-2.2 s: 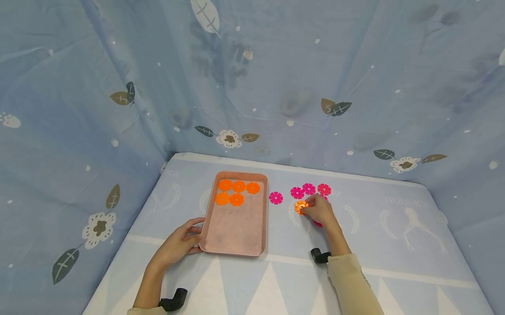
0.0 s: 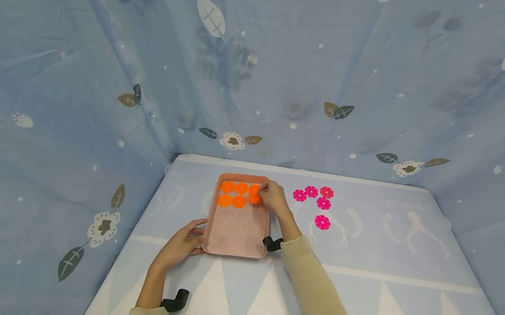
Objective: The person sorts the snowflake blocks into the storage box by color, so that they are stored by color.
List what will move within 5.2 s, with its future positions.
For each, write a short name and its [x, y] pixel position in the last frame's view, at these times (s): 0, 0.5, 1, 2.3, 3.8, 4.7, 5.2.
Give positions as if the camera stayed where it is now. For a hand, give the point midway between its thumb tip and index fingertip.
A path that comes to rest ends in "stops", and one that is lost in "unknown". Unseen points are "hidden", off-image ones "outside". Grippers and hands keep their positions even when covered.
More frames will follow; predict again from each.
magenta snowflake block: [322, 222] [322, 222] [322, 222] [322, 222] [323, 221] [300, 209] [264, 198]
right hand: [257, 192] [256, 195] [265, 189] [326, 212] [327, 221] [304, 205] [267, 193]

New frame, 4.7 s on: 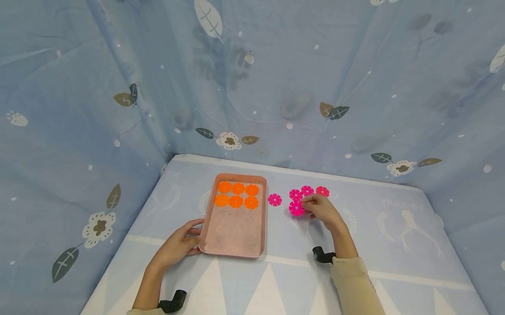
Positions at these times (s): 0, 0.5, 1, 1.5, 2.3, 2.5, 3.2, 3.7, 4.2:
magenta snowflake block: [297, 208] [261, 198] [229, 203] [221, 214] stops
right hand: [300, 204] [263, 193] [231, 198] [221, 209] [235, 202] [244, 202] [282, 198] [311, 199] [322, 200]

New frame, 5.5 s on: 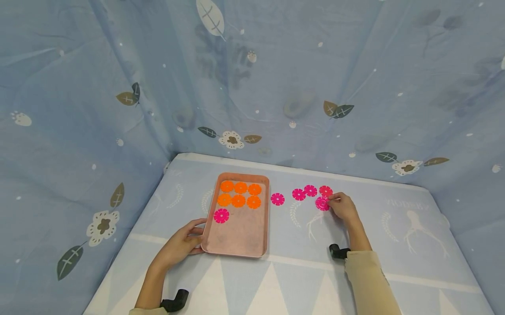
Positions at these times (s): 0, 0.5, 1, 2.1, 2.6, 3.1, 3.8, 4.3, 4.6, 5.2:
magenta snowflake block: [322, 203] [312, 203] [287, 195] [238, 213] stops
right hand: [328, 201] [316, 198] [291, 191] [239, 205] [238, 209] [250, 200] [292, 195] [315, 190] [325, 189] [327, 191]

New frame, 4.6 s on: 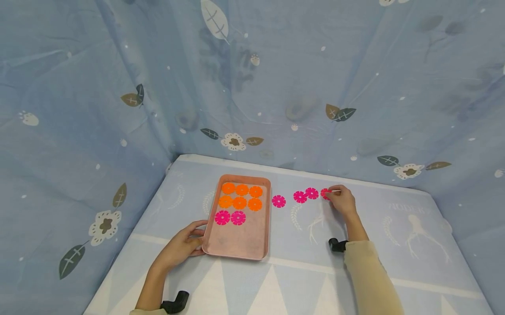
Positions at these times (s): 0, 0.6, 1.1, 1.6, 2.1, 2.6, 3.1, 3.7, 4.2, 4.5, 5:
coral pink snowflake block: [327, 194] [326, 193] [327, 194] [323, 195] [299, 194] [268, 196] [252, 203] [253, 218] stops
right hand: [327, 191] [328, 194] [331, 193] [327, 190] [302, 189] [270, 190] [252, 197] [252, 209] [259, 199] [268, 195] [280, 192]

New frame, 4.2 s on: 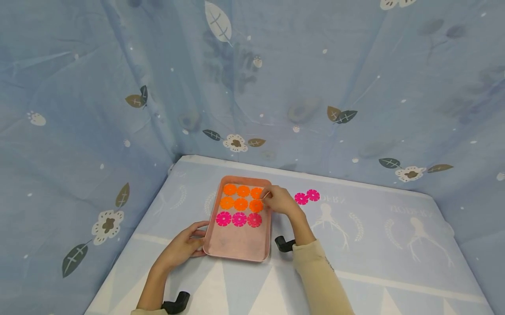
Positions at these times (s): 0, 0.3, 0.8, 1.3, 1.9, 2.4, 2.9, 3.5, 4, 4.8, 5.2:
magenta snowflake block: [280, 203] [280, 203] [280, 203] [279, 202] [280, 202] [282, 202] [277, 194] [243, 197] [224, 225] [221, 237] [221, 237]
right hand: [260, 200] [270, 196] [281, 193] [282, 201] [283, 202] [286, 200] [280, 189] [245, 193] [225, 218] [230, 222] [257, 208]

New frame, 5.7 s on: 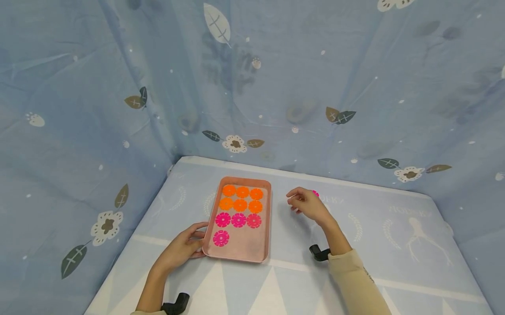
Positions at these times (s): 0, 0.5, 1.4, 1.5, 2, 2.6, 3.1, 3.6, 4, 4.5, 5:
magenta snowflake block: [314, 194] [314, 194] [313, 194] [312, 194] [314, 195] [308, 192] [280, 193] [244, 205] [233, 228] [236, 238] [237, 239]
right hand: [286, 199] [309, 190] [313, 195] [314, 195] [317, 191] [313, 187] [283, 188] [247, 195] [231, 216] [233, 226] [252, 211]

